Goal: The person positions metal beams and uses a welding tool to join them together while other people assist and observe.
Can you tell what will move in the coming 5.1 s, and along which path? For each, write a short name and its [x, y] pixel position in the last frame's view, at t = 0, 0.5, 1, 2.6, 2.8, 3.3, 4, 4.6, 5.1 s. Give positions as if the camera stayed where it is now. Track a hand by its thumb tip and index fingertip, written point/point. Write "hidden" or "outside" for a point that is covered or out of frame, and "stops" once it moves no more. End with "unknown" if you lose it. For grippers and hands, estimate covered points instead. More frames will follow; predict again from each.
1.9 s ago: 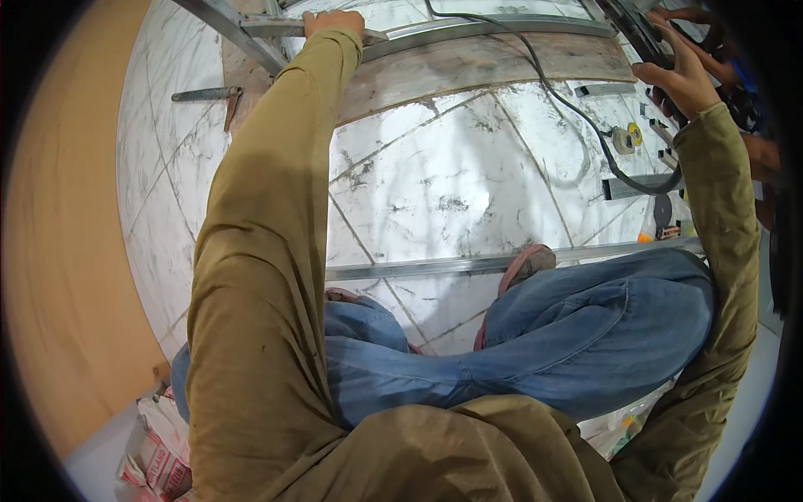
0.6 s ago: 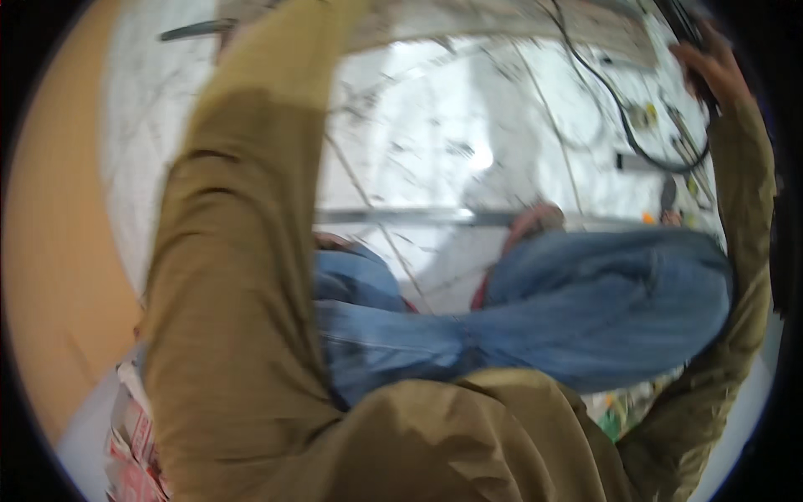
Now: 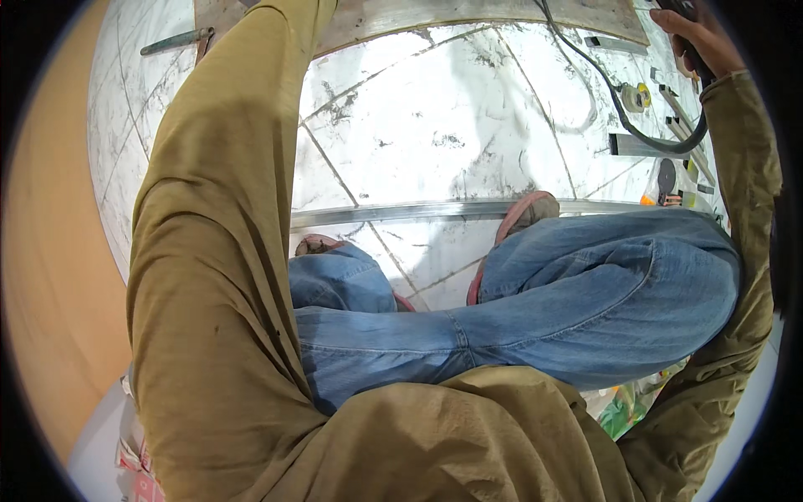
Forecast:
black welding electrode holder with rod and cable: [684, 19] [686, 21] [681, 19] outside outside outside outside outside outside
right hand: [659, 19]/outside [664, 24]/outside [658, 19]/outside [651, 17]/outside [643, 11]/outside [654, 7]/outside [649, 7]/outside [615, 2]/outside outside

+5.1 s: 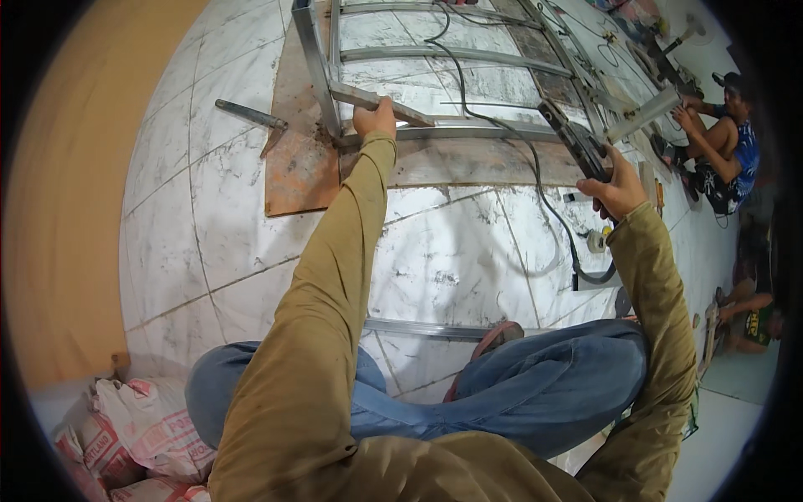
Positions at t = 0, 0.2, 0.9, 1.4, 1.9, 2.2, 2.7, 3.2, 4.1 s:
short metal brace bar: [381, 104] [394, 110] [398, 102] hidden hidden hidden hidden hidden [371, 106]
black welding electrode holder with rod and cable: [581, 148] [582, 150] [641, 163] [606, 217] [595, 216] [580, 216] [569, 213] [563, 210] [525, 126]
left hand: [386, 97]/[370, 100] [401, 102]/[385, 104] [419, 109]/[401, 106] [389, 103]/[386, 112] [391, 100]/[388, 106] [391, 100]/[386, 106] [391, 100]/[382, 103] [392, 100]/[379, 105] [394, 109]/[386, 114]
right hand: [581, 184]/[597, 147] [588, 189]/[604, 152] [626, 200]/[648, 161] [593, 248]/[598, 236] [584, 256]/[594, 239] [571, 257]/[582, 236] [560, 253]/[573, 236] [555, 248]/[567, 234] [503, 138]/[508, 139]

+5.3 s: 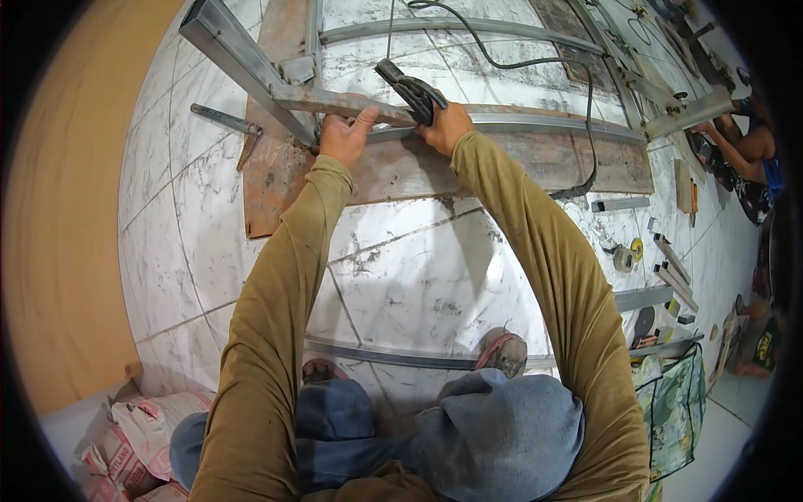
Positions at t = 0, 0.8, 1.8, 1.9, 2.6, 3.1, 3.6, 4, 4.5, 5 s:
left hand: [376, 109]/[364, 103] [380, 108]/[366, 101] [377, 107]/[365, 105] [374, 105]/[362, 104] [367, 105]/[356, 102] [370, 105]/[358, 102] [374, 103]/[366, 108] [375, 102]/[367, 106] [357, 97]/[352, 99] [366, 98]/[356, 100]

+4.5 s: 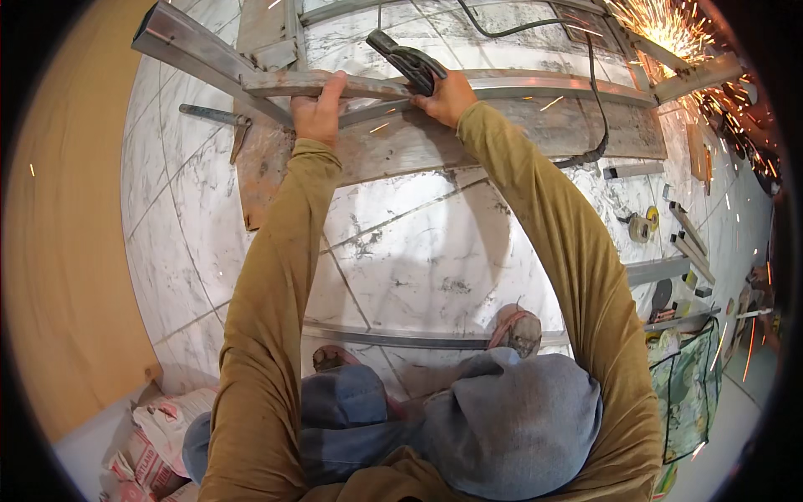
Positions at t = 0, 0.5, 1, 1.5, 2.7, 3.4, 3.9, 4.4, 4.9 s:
black welding electrode holder with rod and cable: [406, 61] [412, 62] [408, 67] [403, 63] [417, 55] [557, 247] [565, 234] [566, 224] [564, 218]
right hand: [413, 95]/[418, 69] [416, 97]/[422, 68] [412, 96]/[418, 72] [409, 98]/[416, 71] [420, 91]/[431, 61] [544, 277]/[563, 261] [556, 269]/[573, 258] [557, 260]/[574, 251] [557, 253]/[575, 240]

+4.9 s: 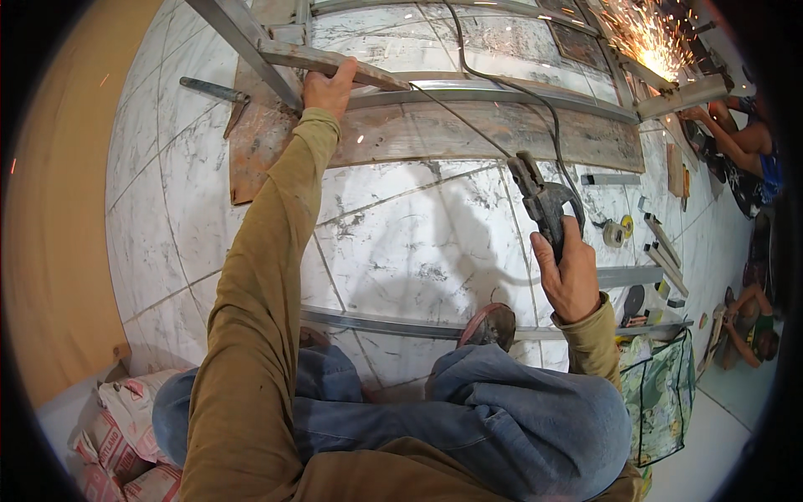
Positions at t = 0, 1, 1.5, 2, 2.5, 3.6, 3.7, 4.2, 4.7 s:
black welding electrode holder with rod and cable: [543, 205] [546, 200] [433, 45] [411, 48] [440, 57] [533, 212] [533, 213] [537, 213] [543, 206]
right hand: [536, 236]/[553, 226] [536, 233]/[554, 217] [429, 95]/[453, 70] [413, 94]/[433, 66] [442, 99]/[465, 78] [530, 246]/[546, 228] [528, 246]/[545, 228] [532, 244]/[547, 231] [541, 236]/[555, 227]

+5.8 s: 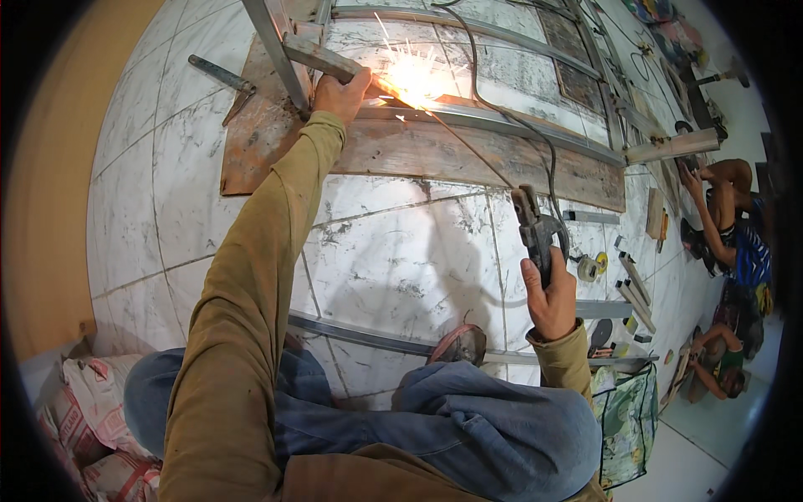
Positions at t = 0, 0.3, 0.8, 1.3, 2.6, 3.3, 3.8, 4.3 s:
black welding electrode holder with rod and cable: [537, 235] [529, 235] [528, 233] [525, 236] [526, 245] [515, 239] [516, 243] [509, 244]
right hand: [526, 263]/[538, 258] [527, 262]/[541, 254] [522, 263]/[538, 253] [519, 264]/[533, 254] [516, 275]/[529, 260] [511, 270]/[527, 252] [510, 274]/[527, 255] [504, 279]/[521, 257]

